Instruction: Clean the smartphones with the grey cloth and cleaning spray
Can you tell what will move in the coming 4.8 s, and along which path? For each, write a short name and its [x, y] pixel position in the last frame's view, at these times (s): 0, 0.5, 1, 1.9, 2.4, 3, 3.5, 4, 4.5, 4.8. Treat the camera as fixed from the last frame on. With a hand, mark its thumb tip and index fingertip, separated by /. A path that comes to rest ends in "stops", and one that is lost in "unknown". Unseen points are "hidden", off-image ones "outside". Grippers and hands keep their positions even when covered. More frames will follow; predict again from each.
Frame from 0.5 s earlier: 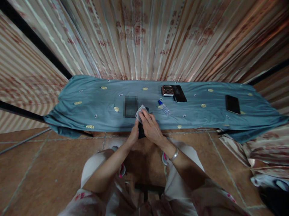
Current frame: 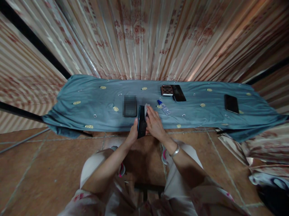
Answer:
dark teal smartphone: hidden [142, 125] [143, 122] [137, 117] [139, 118] [144, 125] [139, 120] [132, 113] [126, 113] [126, 113]
small grey cloth: [146, 110] [144, 110] [148, 111] [142, 114] [141, 114] [145, 108] [139, 115] [134, 121] [135, 119] [136, 119]
right hand: [147, 117]/[144, 106] [146, 118]/[142, 106] [149, 116]/[147, 106] [144, 124]/[139, 115] [143, 124]/[137, 114] [148, 118]/[143, 107] [143, 126]/[135, 116] [138, 132]/[129, 124] [140, 131]/[131, 123] [141, 130]/[132, 121]

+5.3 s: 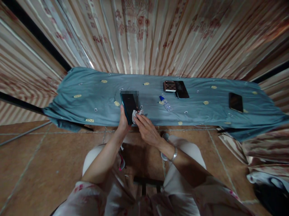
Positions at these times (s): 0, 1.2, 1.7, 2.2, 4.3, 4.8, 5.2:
dark teal smartphone: [129, 108] [129, 108] [133, 110] [132, 110] hidden [136, 115] [133, 112]
small grey cloth: [136, 115] [135, 117] [137, 115] [139, 114] [141, 101] [140, 101] [138, 102]
right hand: [141, 126]/[132, 118] [139, 127]/[131, 119] [141, 124]/[134, 117] [141, 123]/[135, 116] [139, 111]/[136, 101] [138, 109]/[137, 100] [137, 107]/[135, 101]

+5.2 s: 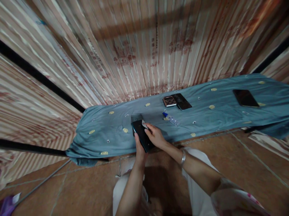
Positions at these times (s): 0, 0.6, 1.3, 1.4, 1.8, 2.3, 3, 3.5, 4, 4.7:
dark teal smartphone: [142, 136] [134, 140] [136, 143] [134, 141] [128, 138] [127, 141] stops
small grey cloth: [144, 125] [139, 132] [142, 137] [142, 137] [143, 142] [139, 146] [137, 148] [139, 144] stops
left hand: [136, 134]/[144, 128] [126, 138]/[137, 132] [126, 138]/[137, 137] [124, 136]/[135, 134] [122, 132]/[132, 132] [120, 135]/[132, 135] [123, 135]/[134, 136] [118, 135]/[131, 134] [122, 135]/[131, 135] [122, 135]/[132, 135]
right hand: [145, 130]/[141, 124] [140, 135]/[135, 132] [142, 138]/[142, 142] [142, 136]/[144, 142] [144, 141]/[140, 143] [143, 146]/[139, 148] [139, 149]/[135, 151] [142, 145]/[138, 144] [141, 148]/[138, 149] [141, 148]/[136, 147]

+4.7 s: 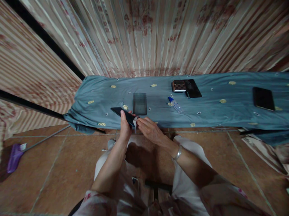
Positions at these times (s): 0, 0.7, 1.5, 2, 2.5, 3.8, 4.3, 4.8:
dark teal smartphone: [124, 116] [125, 117] [128, 115] [127, 116] [126, 116] hidden [141, 119] [146, 125]
small grey cloth: [135, 122] [139, 122] [137, 124] [138, 122] [139, 122] [138, 126] [141, 119] [148, 110]
right hand: [139, 126]/[133, 124] [142, 124]/[137, 123] [139, 128]/[135, 127] [141, 126]/[137, 124] [142, 124]/[138, 123] [136, 125]/[135, 121] [140, 119]/[140, 115] [147, 111]/[146, 106]

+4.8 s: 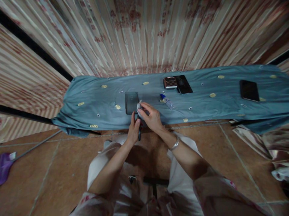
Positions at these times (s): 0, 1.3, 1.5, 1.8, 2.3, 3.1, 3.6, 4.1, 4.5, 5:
dark teal smartphone: [139, 124] [137, 121] [135, 120] [135, 119] [139, 113] [135, 113] [133, 115] [132, 115] [136, 119] [136, 120]
small grey cloth: [140, 109] [146, 112] [143, 114] [144, 114] [146, 110] [141, 116] [136, 115] [131, 117] [135, 109] [140, 107]
left hand: [140, 117]/[135, 112] [130, 114]/[139, 115] [128, 114]/[138, 116] [128, 113]/[135, 115] [147, 125]/[129, 108] [144, 126]/[127, 107] [133, 119]/[130, 109] [126, 115]/[131, 115] [132, 116]/[137, 115] [132, 117]/[137, 115]
right hand: [139, 110]/[137, 105] [141, 106]/[143, 112] [139, 109]/[141, 115] [140, 109]/[142, 114] [142, 105]/[144, 111] [139, 111]/[141, 118] [135, 117]/[135, 122] [135, 122]/[127, 114] [139, 115]/[133, 106] [144, 112]/[139, 103]

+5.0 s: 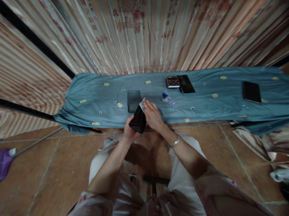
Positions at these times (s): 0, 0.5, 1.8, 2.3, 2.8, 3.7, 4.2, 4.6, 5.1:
dark teal smartphone: [139, 118] [135, 116] [136, 114] [141, 118] [143, 121] [141, 121] [144, 117] [145, 118] [147, 114]
small grey cloth: [143, 105] [141, 107] [135, 118] [142, 112] [144, 118] [152, 120] [152, 121] [150, 125] [152, 117]
left hand: [134, 115]/[139, 113] [129, 113]/[135, 111] [127, 113]/[132, 112] [135, 114]/[141, 114] [142, 120]/[145, 119] [123, 113]/[136, 113] [129, 112]/[139, 114] [135, 113]/[142, 115] [143, 113]/[144, 110]
right hand: [146, 110]/[141, 101] [144, 113]/[139, 106] [141, 125]/[131, 119] [148, 119]/[139, 110] [148, 119]/[139, 114] [156, 120]/[147, 116] [157, 119]/[154, 116] [151, 121]/[150, 121] [153, 115]/[153, 117]

